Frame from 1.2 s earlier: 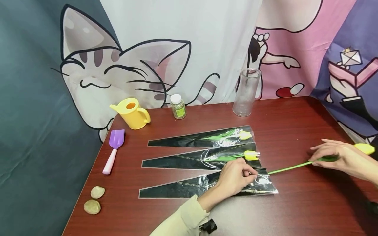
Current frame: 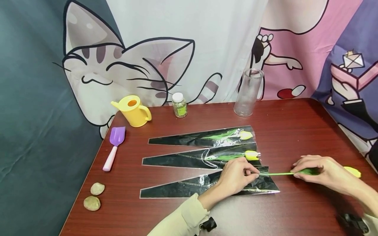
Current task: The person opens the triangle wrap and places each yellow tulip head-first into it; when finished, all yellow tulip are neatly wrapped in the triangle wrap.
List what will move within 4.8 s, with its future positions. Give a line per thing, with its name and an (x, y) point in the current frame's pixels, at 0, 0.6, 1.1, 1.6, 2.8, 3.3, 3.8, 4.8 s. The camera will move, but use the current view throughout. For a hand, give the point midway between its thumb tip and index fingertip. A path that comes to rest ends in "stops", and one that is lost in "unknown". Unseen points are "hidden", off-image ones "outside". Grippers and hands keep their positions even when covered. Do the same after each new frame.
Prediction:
yellow tulip with green stem: (299, 173) (269, 175) (264, 175) (263, 177) (262, 177) (253, 181) (250, 182) (250, 183)
right hand: (298, 176) (270, 179) (266, 177) (283, 176) (292, 180) (274, 182) (268, 183) (291, 184)

